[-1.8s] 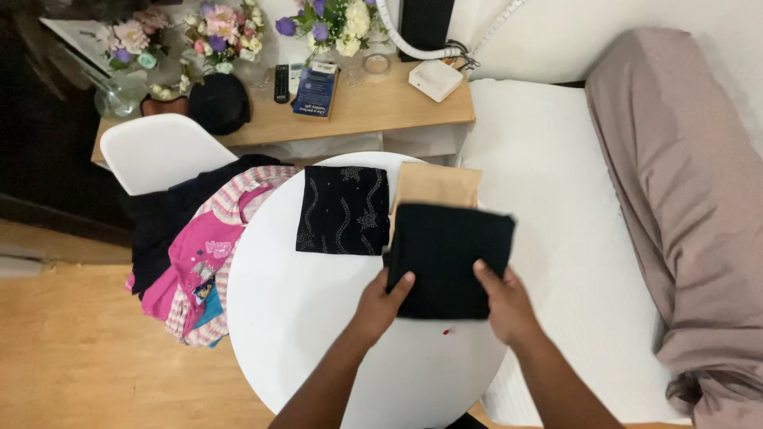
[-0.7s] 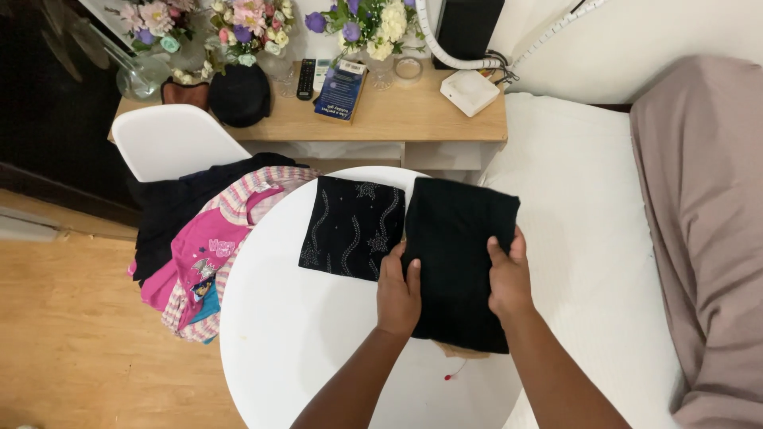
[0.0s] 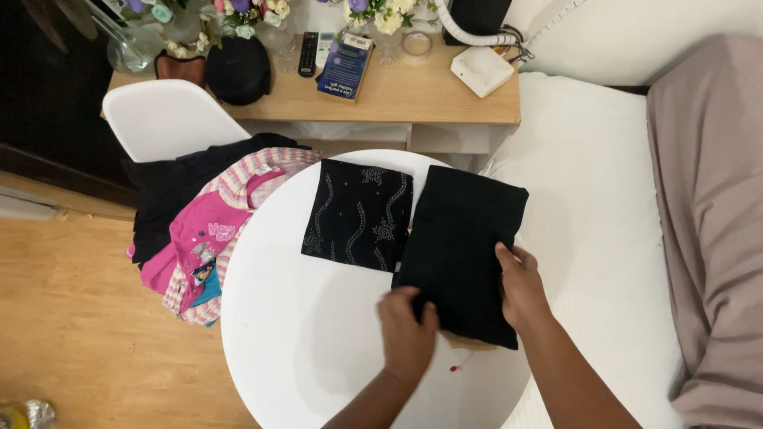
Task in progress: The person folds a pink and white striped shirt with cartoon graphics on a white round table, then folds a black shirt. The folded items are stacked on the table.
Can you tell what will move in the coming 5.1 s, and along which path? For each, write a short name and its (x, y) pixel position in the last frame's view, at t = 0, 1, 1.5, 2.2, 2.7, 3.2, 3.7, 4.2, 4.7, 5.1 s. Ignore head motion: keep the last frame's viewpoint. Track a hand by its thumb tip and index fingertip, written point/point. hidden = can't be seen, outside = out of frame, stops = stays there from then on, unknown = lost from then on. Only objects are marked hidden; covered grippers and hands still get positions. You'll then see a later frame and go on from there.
left hand: (430, 307)/(413, 291) (478, 308)/(443, 254) (477, 305)/(443, 250) (342, 334)/(310, 293) (211, 412)/(154, 377) outside outside outside (49, 374)/outside (51, 328)/outside
right hand: (500, 241)/(509, 247) (426, 235)/(428, 202) (422, 230)/(438, 193) (354, 291)/(367, 247) (217, 422)/(222, 368) outside outside outside/(51, 419) (85, 361)/(67, 315) (78, 321)/(47, 278)

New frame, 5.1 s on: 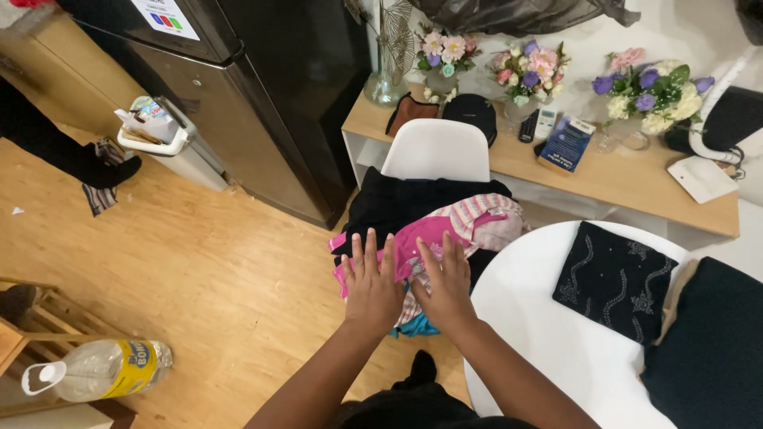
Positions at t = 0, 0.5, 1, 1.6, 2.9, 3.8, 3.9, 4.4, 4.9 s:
pink cartoon shirt with striped sleeves: (429, 241) (429, 241) (429, 241) (429, 241) (447, 223) (382, 207) (372, 184) (332, 191) (353, 188)
left hand: (401, 279)/(387, 236) (398, 249)/(398, 203) (398, 232)/(405, 188) (408, 219)/(422, 179) (423, 213)/(428, 187) (368, 239)/(388, 233) (364, 224)/(385, 216) (335, 174)/(351, 130) (324, 149)/(338, 93)
right hand: (413, 281)/(420, 241) (429, 259)/(440, 223) (424, 262)/(446, 230) (436, 252)/(458, 227) (447, 223)/(455, 226) (340, 170)/(332, 163) (317, 178)/(307, 170) (378, 177)/(383, 165) (429, 184)/(428, 172)

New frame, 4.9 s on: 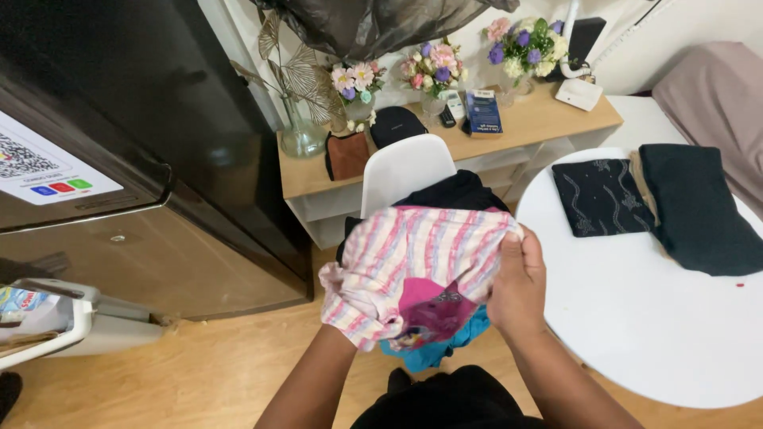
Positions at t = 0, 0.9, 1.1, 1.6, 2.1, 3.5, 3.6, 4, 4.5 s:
pink cartoon shirt with striped sleeves: (417, 280) (498, 329) (533, 366) outside outside outside outside outside outside
left hand: (425, 258)/(410, 200) (496, 285)/(505, 248) (544, 348)/(549, 302) outside outside/(692, 425) outside outside outside outside
right hand: (511, 236)/(496, 226) (669, 329)/(663, 319) (757, 392)/(752, 381) outside outside outside outside outside outside

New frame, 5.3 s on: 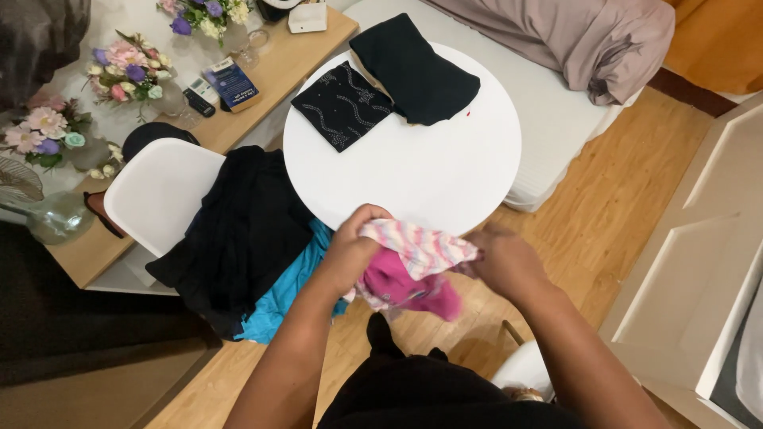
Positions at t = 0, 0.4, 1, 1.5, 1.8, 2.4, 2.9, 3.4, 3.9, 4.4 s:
pink cartoon shirt with striped sleeves: (409, 268) (404, 231) (348, 213) (358, 206) (383, 187) (415, 172) (424, 169) (435, 180) (436, 182) (424, 187)
left hand: (383, 239)/(395, 224) (425, 281)/(417, 269) (335, 167)/(338, 161) (306, 145)/(306, 142) (303, 159)/(297, 140) (323, 170)/(318, 164) (335, 183)/(318, 171) (341, 191)/(327, 180) (317, 201)/(305, 190) (307, 210)/(293, 185)
right hand: (464, 264)/(460, 246) (399, 256)/(384, 220) (395, 242)/(403, 246) (452, 244)/(454, 249) (517, 165)/(512, 168) (514, 116)/(500, 110) (504, 106)/(489, 108) (510, 119)/(495, 125) (539, 96)/(525, 89) (547, 118)/(538, 77)

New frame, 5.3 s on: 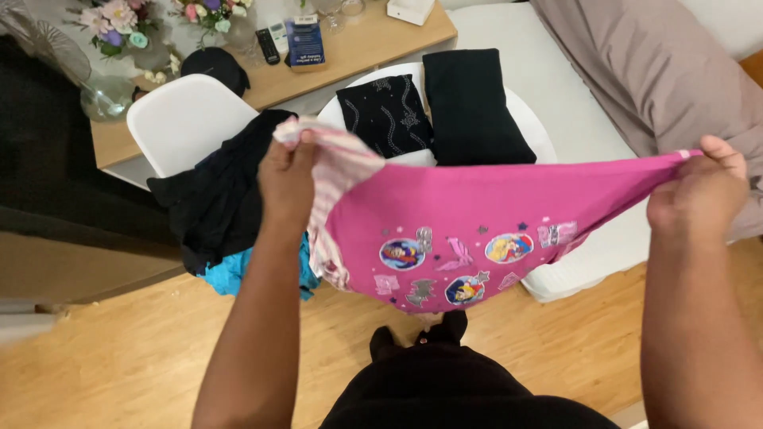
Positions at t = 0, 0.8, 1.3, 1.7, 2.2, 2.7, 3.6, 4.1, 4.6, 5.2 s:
pink cartoon shirt with striped sleeves: (459, 232) (442, 227) (444, 221) (447, 221) (448, 213) (437, 217) (437, 217) (437, 217) (437, 217) (430, 217)
left hand: (308, 135)/(312, 128) (415, 255)/(399, 226) (414, 236)/(400, 202) (413, 229)/(401, 205) (416, 221)/(404, 191) (444, 152)/(431, 142) (436, 142)/(433, 121) (394, 146)/(385, 119) (394, 129)/(384, 107) (391, 223)/(372, 202)
right hand: (691, 156)/(714, 141) (479, 236)/(488, 205) (481, 223)/(490, 190) (495, 228)/(492, 189) (504, 210)/(496, 186) (503, 149)/(506, 133) (463, 146)/(481, 106) (415, 148)/(397, 126) (416, 136)/(403, 115) (483, 222)/(491, 196)

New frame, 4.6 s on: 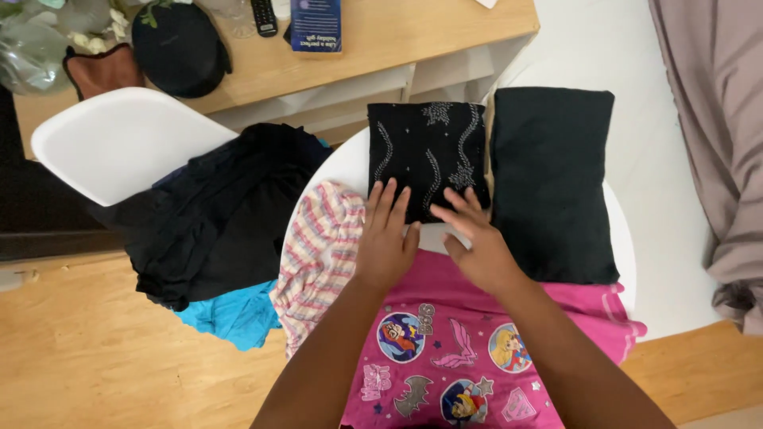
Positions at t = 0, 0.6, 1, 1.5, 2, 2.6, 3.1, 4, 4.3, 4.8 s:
black folded garment with rhinestone stars: (428, 162) (403, 146) stops
pink cartoon shirt with striped sleeves: (451, 348) (443, 343) (459, 337) (459, 345) (450, 341) (450, 339) (442, 352) (439, 395) (439, 386) (447, 374)
left hand: (416, 224)/(407, 190) (389, 348)/(369, 315) (409, 339)/(391, 301) (404, 398)/(381, 367) (381, 378)/(375, 342) (330, 410)/(343, 399) outside outside outside outside
right hand: (446, 239)/(433, 209) (509, 358)/(527, 325) (536, 341)/(552, 307) (494, 401)/(495, 375) (498, 371)/(495, 337) (455, 412)/(452, 385) outside outside/(554, 427) outside/(594, 421) (619, 417)/(618, 398)

